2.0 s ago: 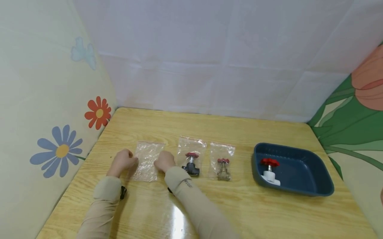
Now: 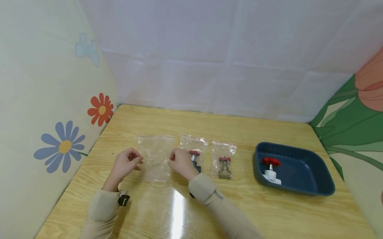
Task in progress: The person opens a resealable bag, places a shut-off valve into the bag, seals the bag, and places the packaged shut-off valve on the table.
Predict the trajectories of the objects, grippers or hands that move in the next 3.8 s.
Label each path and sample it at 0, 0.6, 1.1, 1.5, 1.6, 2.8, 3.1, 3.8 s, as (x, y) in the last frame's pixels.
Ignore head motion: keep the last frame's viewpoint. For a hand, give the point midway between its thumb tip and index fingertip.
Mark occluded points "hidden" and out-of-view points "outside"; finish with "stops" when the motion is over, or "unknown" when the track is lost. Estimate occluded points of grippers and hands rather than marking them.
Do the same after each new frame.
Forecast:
clear resealable plastic bag: (156, 159) (170, 162) (186, 166) (196, 170) (196, 170) (202, 174) stops
left hand: (141, 159) (156, 164) (171, 168) (180, 173) (181, 173) (192, 157) (201, 161) (201, 165)
right hand: (173, 163) (189, 168) (203, 172) (214, 176) (215, 176) (222, 177) stops

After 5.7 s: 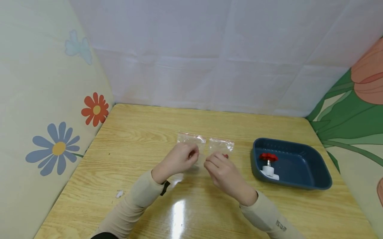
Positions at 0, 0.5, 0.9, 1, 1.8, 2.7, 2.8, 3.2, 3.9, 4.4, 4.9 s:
right hand: (208, 167) (209, 172) (208, 178) (207, 179) (206, 176) (209, 171) (214, 168) (233, 158) (261, 152) (270, 155) (269, 159)

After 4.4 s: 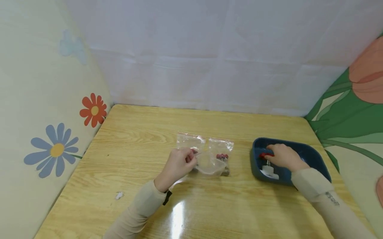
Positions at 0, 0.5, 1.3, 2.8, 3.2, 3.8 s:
white shut-off valve with red handwheel: (268, 165) (268, 165) (269, 165) (273, 153) (265, 149) (252, 145)
right hand: (269, 155) (268, 159) (269, 159) (278, 146) (269, 141) (255, 136)

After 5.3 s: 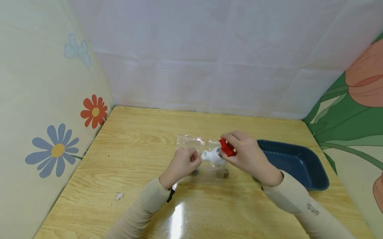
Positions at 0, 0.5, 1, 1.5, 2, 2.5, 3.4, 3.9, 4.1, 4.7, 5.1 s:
clear resealable plastic bag: (209, 171) (208, 171) (207, 172) (206, 171) (205, 174) (204, 178) (205, 178) (206, 178) (206, 178) (208, 177) (209, 175)
white shut-off valve with red handwheel: (219, 153) (215, 159) (213, 165) (210, 164) (208, 170) (207, 174) stops
right hand: (224, 146) (217, 152) (214, 163) (209, 163) (208, 169) (208, 173) (211, 175) (220, 168) (222, 169) stops

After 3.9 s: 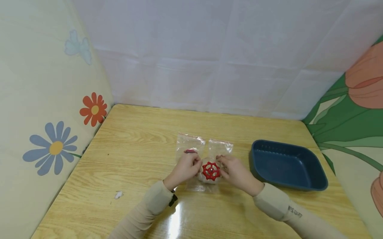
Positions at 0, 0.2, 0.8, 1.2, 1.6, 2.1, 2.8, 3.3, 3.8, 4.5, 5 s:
clear resealable plastic bag: (206, 177) (206, 177) (208, 176) (209, 175) (210, 174) stops
left hand: (203, 166) (203, 166) (203, 165) (202, 164) (202, 164) (202, 164) (203, 163) (203, 164) (204, 162) (210, 168) (210, 169)
right hand: (220, 167) (222, 169) (223, 168) (224, 168) (225, 166) (227, 165) (229, 163) (228, 168) (224, 175) (224, 176) (222, 174)

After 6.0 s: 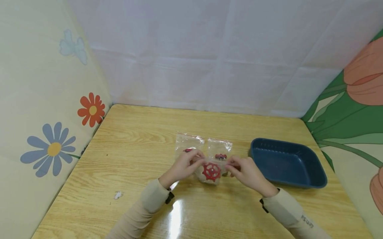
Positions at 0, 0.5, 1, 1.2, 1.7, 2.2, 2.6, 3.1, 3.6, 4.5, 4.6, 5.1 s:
left hand: (207, 163) (205, 162) (199, 160) (199, 160) (199, 161) (200, 163) (201, 163) (203, 163) (203, 163) (206, 162) (206, 162) (210, 166)

